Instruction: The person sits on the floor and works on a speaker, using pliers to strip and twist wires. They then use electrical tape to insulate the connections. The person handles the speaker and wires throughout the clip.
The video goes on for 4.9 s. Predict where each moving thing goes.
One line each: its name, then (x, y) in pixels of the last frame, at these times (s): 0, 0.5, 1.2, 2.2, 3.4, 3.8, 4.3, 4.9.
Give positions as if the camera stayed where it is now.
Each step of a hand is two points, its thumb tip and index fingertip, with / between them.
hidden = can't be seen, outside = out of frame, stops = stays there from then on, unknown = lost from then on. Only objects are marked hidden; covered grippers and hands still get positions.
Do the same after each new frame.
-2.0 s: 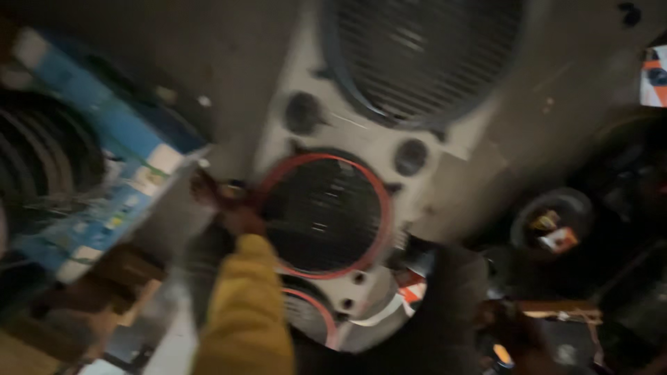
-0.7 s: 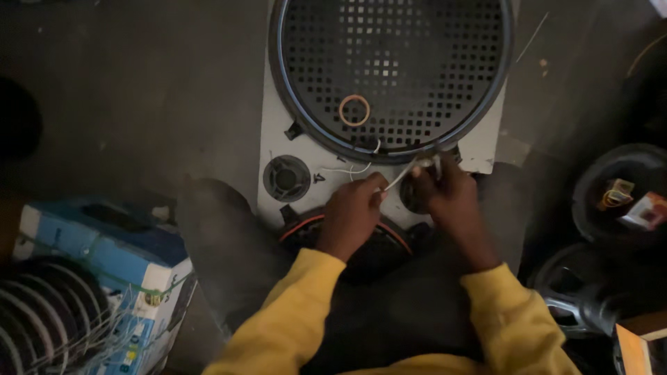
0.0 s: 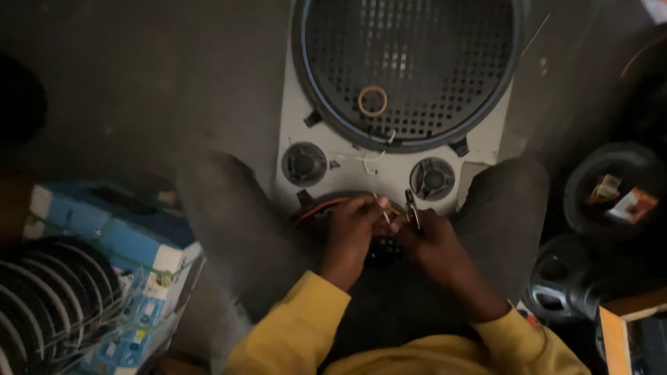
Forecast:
blue-handled pliers: (413, 211) (395, 219) (392, 216) (392, 215) (395, 213) (395, 213) (396, 210) (410, 193)
white wire lead: (382, 211) (375, 199) (376, 195) (375, 196) (381, 197) (383, 203) (384, 198) (385, 189)
left hand: (386, 203)/(386, 215) (368, 179)/(375, 186) (367, 180)/(372, 184) (370, 179)/(375, 185) (376, 183)/(381, 186) (379, 184)/(385, 189) (380, 182)/(384, 189) (395, 209)/(382, 175)
right hand: (395, 227)/(394, 228) (385, 226)/(393, 215) (385, 224)/(393, 212) (389, 226)/(394, 213) (385, 221)/(394, 210) (386, 218)/(393, 208) (386, 216)/(391, 204) (396, 204)/(406, 199)

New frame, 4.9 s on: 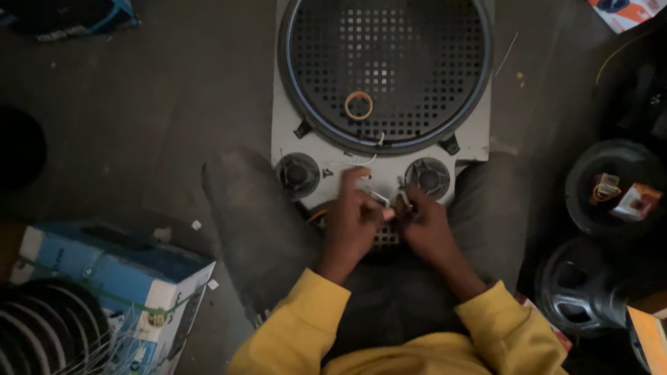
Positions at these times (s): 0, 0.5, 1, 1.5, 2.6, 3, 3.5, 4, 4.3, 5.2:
blue-handled pliers: (404, 200) (405, 200) (405, 201) (428, 186) (409, 197) (407, 196) (404, 205) (420, 183) (458, 180) (415, 187)
white wire lead: (379, 197) (398, 197) (390, 199) (395, 199) (442, 174) (457, 184) (409, 202) (400, 208) (455, 154) (455, 154)
white wire lead: (366, 161) (366, 161) (366, 161) (366, 161) (366, 161) (366, 161) (366, 161) (366, 161) (370, 156) (396, 143)
left hand: (392, 214)/(375, 184) (390, 199)/(394, 188) (395, 197)/(388, 189) (401, 175)/(395, 179) (396, 174)/(397, 172) (397, 181)/(398, 176) (402, 199)/(378, 187) (409, 196)/(379, 193) (347, 151)/(351, 143) (403, 147)/(395, 142)
right hand: (393, 213)/(402, 207) (399, 214)/(400, 200) (399, 216)/(399, 208) (414, 202)/(404, 192) (403, 209)/(404, 194) (404, 215)/(405, 194) (398, 211)/(395, 202) (402, 196)/(413, 192) (419, 198)/(420, 176) (409, 197)/(414, 187)

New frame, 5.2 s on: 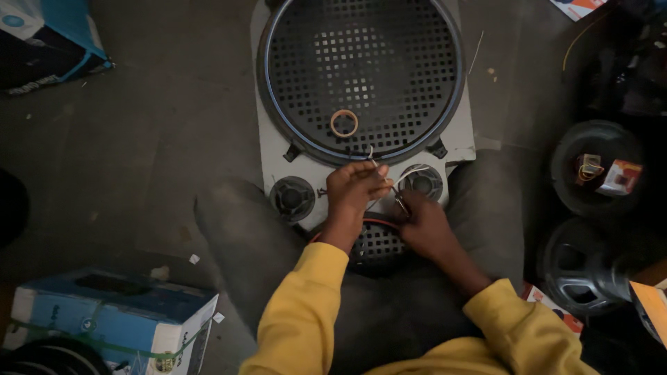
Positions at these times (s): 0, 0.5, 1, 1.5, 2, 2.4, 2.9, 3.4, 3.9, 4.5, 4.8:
blue-handled pliers: (402, 205) (410, 176) (404, 174) (415, 169) (426, 164) (436, 160) (427, 176) (426, 170) (405, 189) stops
white wire lead: (375, 167) (378, 164) (381, 171) (376, 163) (388, 177) (377, 154) (381, 174) (390, 173) stops
left hand: (384, 169)/(376, 166) (385, 175)/(383, 173) (378, 180)/(368, 168) (374, 201)/(378, 163) (379, 187)/(390, 165) (367, 185)/(375, 151) (375, 174)/(376, 172) (393, 176)/(391, 167) (393, 174)/(394, 171) (394, 177)/(392, 174) (403, 183)/(389, 176)
right hand: (399, 215)/(402, 205) (392, 184)/(397, 181) (385, 187)/(394, 194) (412, 180)/(415, 164) (402, 187)/(407, 178) (422, 169)/(426, 171) (398, 187)/(403, 185) (409, 173)/(406, 178) (402, 197)/(397, 188) (402, 202)/(396, 195) (398, 201)/(390, 198)

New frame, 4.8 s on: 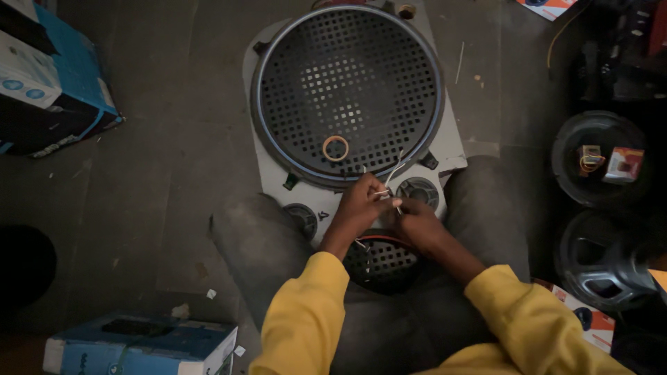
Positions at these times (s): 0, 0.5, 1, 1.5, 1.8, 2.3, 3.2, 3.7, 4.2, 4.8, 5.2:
blue-handled pliers: (397, 207) (392, 207) (417, 189) (394, 203) (391, 203) (392, 203) (398, 202) (415, 185) (414, 182) stops
white wire lead: (390, 177) (390, 177) (390, 177) (390, 177) (390, 177) (390, 177) (390, 177) (390, 177) (378, 199) (377, 195) (374, 190)
white wire lead: (380, 193) (372, 194) (373, 172) (373, 174) (375, 186) (373, 184) (375, 186) (360, 181) (360, 172) stops
left hand: (396, 199)/(382, 194) (395, 196)/(375, 199) (366, 177)/(374, 167) (376, 180)/(373, 172) (377, 189)/(375, 177) (377, 189)/(375, 175) (390, 192)/(379, 191) (386, 183)/(371, 190) (365, 174)/(367, 177) (365, 177)/(373, 173) (368, 176)/(374, 173)
right hand: (395, 217)/(388, 215) (392, 211)/(391, 204) (401, 197)/(401, 196) (392, 213)/(391, 207) (390, 217)/(390, 199) (391, 214)/(390, 206) (392, 207)/(391, 203) (403, 195)/(404, 188) (391, 190)/(400, 185) (384, 183)/(384, 179) (380, 185)/(381, 184)

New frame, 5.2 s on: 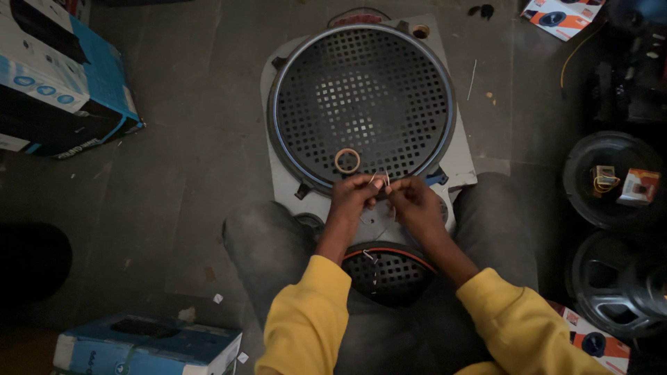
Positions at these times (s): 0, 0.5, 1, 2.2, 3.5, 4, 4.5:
white wire lead: (390, 192) (387, 208) (381, 211) (376, 214) (365, 227) (365, 226) (370, 221)
white wire lead: (373, 180) (380, 185) (370, 191) (387, 202) (389, 214) stops
left hand: (380, 181)/(386, 179) (382, 185)/(383, 193) (381, 192)/(384, 197) (382, 196)/(380, 208) (382, 212)/(387, 209) stops
right hand: (390, 191)/(392, 190) (391, 221)/(393, 204) (386, 237)/(383, 230) (394, 213)/(400, 206) (399, 222)/(401, 212) (397, 225)/(405, 216) (398, 224)/(408, 214)

